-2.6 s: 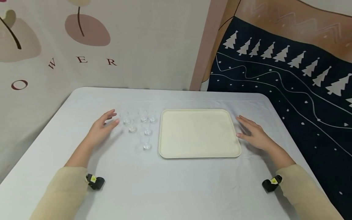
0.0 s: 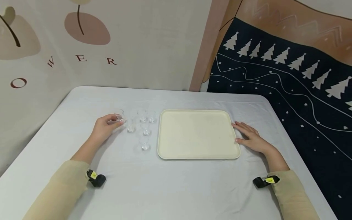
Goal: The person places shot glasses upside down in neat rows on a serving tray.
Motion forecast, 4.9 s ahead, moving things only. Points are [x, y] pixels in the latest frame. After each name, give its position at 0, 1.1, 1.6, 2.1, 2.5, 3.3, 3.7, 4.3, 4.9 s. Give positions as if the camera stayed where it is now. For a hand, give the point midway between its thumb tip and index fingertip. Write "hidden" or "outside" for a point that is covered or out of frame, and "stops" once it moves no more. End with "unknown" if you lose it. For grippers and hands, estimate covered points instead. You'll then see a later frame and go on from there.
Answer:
clear shot glass: [120, 116] [124, 111] [136, 112] [154, 115] [173, 119] [190, 119] [198, 117] [206, 121] [216, 124]
left hand: [116, 119] [122, 116] [133, 118] [150, 121] [166, 124] [184, 121] [191, 118] [202, 117] [215, 119]

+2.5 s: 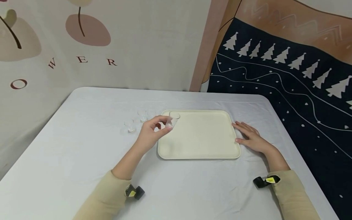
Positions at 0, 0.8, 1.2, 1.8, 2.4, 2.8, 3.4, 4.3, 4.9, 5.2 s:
clear shot glass: [173, 119] [190, 119] [198, 117] [206, 121] [217, 124] [224, 124] [226, 127] stops
left hand: [166, 124] [184, 121] [191, 118] [202, 117] [215, 119] [223, 119] [226, 123] [225, 117] [208, 116] [191, 120]

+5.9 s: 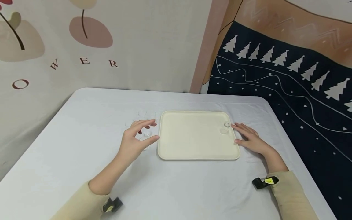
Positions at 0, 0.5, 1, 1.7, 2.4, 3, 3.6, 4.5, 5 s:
clear shot glass: [145, 144] [145, 144] [145, 144] [144, 143] [144, 144] [144, 143] [145, 139] [161, 128] [172, 124]
left hand: [152, 130] [141, 136] [141, 138] [141, 145] [141, 147] [141, 147] [143, 142] [153, 131] [162, 126]

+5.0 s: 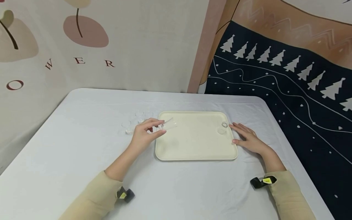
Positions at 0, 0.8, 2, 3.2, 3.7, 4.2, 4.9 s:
clear shot glass: [169, 124] [181, 118] [204, 124] [212, 128] stops
left hand: [160, 127] [173, 118] [202, 119] [211, 124] [209, 124] [204, 123] [190, 124]

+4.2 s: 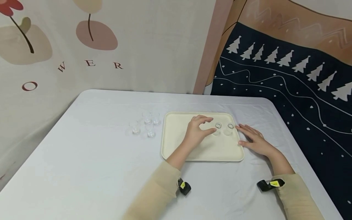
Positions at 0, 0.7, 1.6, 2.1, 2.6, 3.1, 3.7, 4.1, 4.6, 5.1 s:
left hand: [210, 124] [196, 124] [156, 127] [136, 123] [130, 123] [127, 124] [130, 128] stops

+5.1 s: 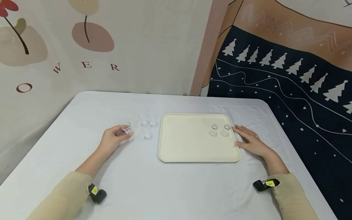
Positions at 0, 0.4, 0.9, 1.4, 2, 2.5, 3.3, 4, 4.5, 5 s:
clear shot glass: [127, 128] [130, 127] [137, 126] [149, 124] [164, 122] [175, 121] [184, 128] [197, 128] [202, 129] [202, 130]
left hand: [125, 131] [128, 129] [134, 129] [145, 127] [157, 126] [168, 124] [182, 124] [197, 123] [201, 125] [202, 126]

